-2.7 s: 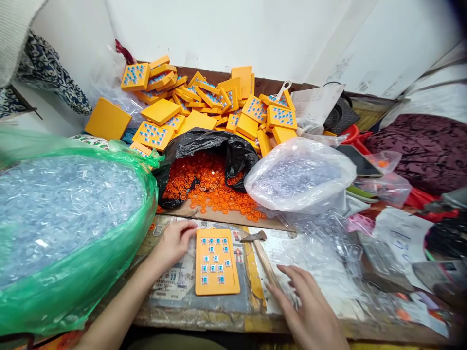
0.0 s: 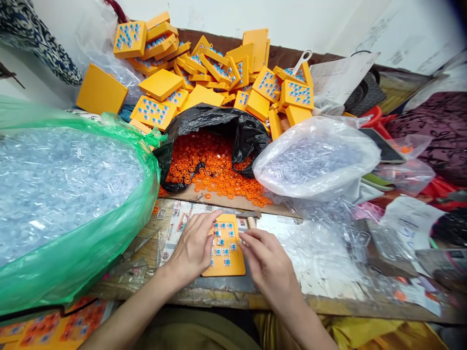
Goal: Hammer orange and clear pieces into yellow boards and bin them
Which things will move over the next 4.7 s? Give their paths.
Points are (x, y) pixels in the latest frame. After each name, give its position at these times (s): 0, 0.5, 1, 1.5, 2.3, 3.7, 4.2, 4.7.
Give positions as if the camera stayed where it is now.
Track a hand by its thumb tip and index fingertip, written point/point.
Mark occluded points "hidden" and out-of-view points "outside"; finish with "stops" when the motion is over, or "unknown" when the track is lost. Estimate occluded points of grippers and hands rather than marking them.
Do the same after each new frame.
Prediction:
left hand: (208, 234)/(220, 213) (215, 259)/(201, 215) (215, 260)/(202, 215) (216, 260)/(202, 216) (217, 262)/(202, 217) (219, 265)/(209, 222) stops
right hand: (245, 242)/(236, 235) (221, 232)/(218, 234) (220, 232)/(217, 232) (221, 232)/(218, 236) (224, 229)/(218, 235) (224, 240)/(224, 246) (224, 241)/(223, 244) (223, 241)/(221, 244)

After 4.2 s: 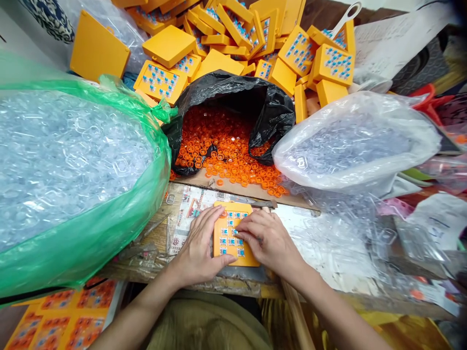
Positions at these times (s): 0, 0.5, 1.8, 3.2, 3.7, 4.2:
yellow board with blue pegs: (236, 234) (235, 235) (234, 234) (270, 247) (266, 243) (255, 237)
small orange plastic ring: (223, 214) (223, 214) (223, 214) (234, 259) (235, 252) (233, 232)
left hand: (232, 256)/(224, 210) (231, 256)/(225, 209) (231, 256)/(224, 211) (255, 286)/(224, 242) (246, 271)/(217, 235) (246, 261)/(222, 227)
right hand: (238, 230)/(236, 233) (237, 230)/(234, 232) (238, 229)/(235, 233) (269, 290)/(300, 255) (258, 267)/(274, 248) (255, 258)/(266, 238)

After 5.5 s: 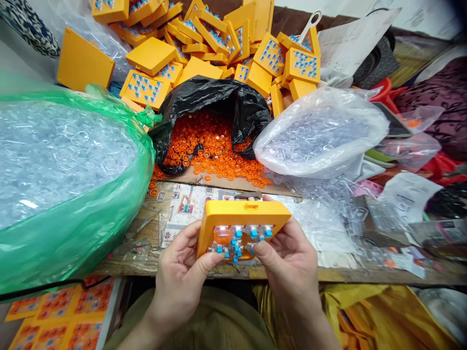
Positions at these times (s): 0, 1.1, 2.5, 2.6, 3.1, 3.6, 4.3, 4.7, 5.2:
yellow board with blue pegs: (241, 228) (235, 235) (229, 226) stops
small hammer with wooden handle: hidden hidden (270, 218) (263, 218) (251, 214) (256, 215) (262, 216) (259, 218) (248, 219)
small orange plastic ring: (222, 234) (215, 209) hidden hidden hidden (212, 208) stops
left hand: (221, 249)/(212, 224) (225, 225)/(212, 209) (221, 208)/(223, 185) (222, 208)/(222, 184) (220, 208)/(217, 183) (221, 180)/(226, 181) (229, 211)/(231, 190) (228, 210)/(229, 186) (226, 210)/(229, 183)
right hand: (250, 240)/(262, 201) (260, 211)/(253, 202) (267, 240)/(272, 212) (265, 242)/(268, 213) (258, 240)/(255, 211) unknown

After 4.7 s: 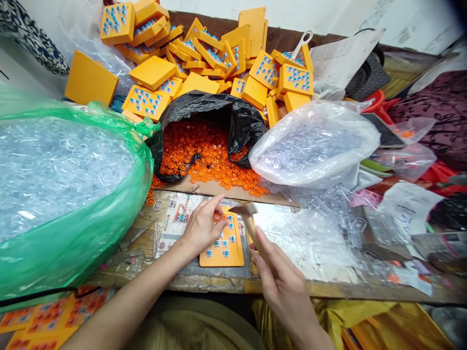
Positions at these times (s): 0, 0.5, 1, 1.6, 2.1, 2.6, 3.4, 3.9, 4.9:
small hammer with wooden handle: (252, 229) (242, 230) (262, 232) (263, 234) (260, 231) (270, 232) (267, 241) (258, 245) (257, 240)
small orange plastic ring: hidden hidden hidden hidden hidden hidden (231, 214) (232, 225) (231, 224)
left hand: (223, 220)/(224, 196) (222, 220)/(225, 193) (224, 188)/(229, 187) (233, 214)/(237, 197) (226, 219)/(236, 197) (226, 194)/(231, 187) (230, 216)/(242, 202) (230, 225)/(240, 200) (229, 226)/(233, 199)
right hand: (256, 255)/(252, 228) (254, 255)/(247, 227) (260, 245)/(266, 225) (262, 254)/(266, 230) (264, 256)/(264, 228) (265, 247)/(275, 226) (264, 259)/(268, 236) (260, 267)/(260, 242) (263, 264)/(260, 236)

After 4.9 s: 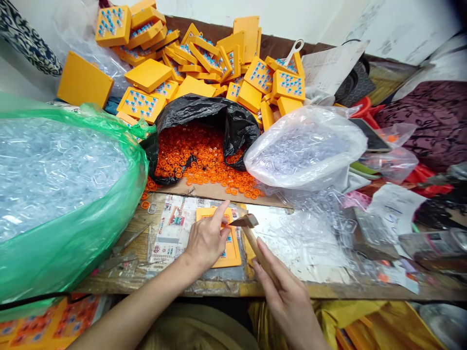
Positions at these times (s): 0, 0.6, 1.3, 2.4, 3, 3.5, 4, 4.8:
small hammer with wooden handle: (253, 242) (264, 237) (262, 248) (246, 252) (264, 248) (244, 262) (256, 249) (253, 237)
small orange plastic ring: hidden hidden (215, 220) (218, 234) stops
left hand: (225, 228)/(229, 201) (204, 188)/(208, 184) (216, 219)/(221, 205) (218, 239)/(216, 213) (199, 183)/(198, 182) (207, 249)/(212, 234) (199, 208)/(202, 200) (187, 219)/(193, 217)
right hand: (259, 266)/(256, 238) (260, 254)/(268, 233) (258, 266)/(264, 241) (254, 279)/(248, 248) (259, 266)/(268, 244) (249, 290)/(249, 260) (253, 268)/(258, 246) (248, 252)/(258, 232)

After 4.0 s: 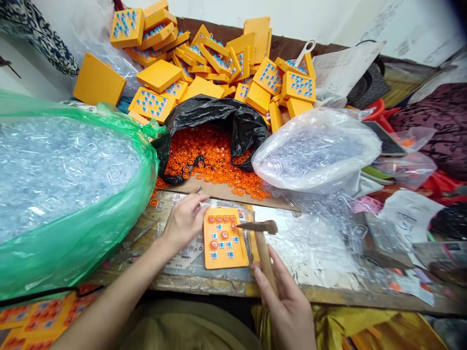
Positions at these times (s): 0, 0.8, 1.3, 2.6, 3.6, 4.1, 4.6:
small hammer with wooden handle: (263, 251) (260, 238) (261, 253) (261, 242) (255, 268) (275, 247) (271, 258)
left hand: (206, 207)/(210, 200) (194, 219)/(200, 217) (223, 248)/(229, 224) (190, 213)/(196, 215) (226, 245)/(227, 214) (225, 184)/(223, 178) (216, 214)/(221, 213)
right hand: (259, 270)/(265, 248) (255, 254)/(264, 234) (257, 276)/(260, 249) (258, 261)/(265, 237) (262, 295)/(258, 265) (269, 262)/(280, 241) (266, 279)/(273, 256)

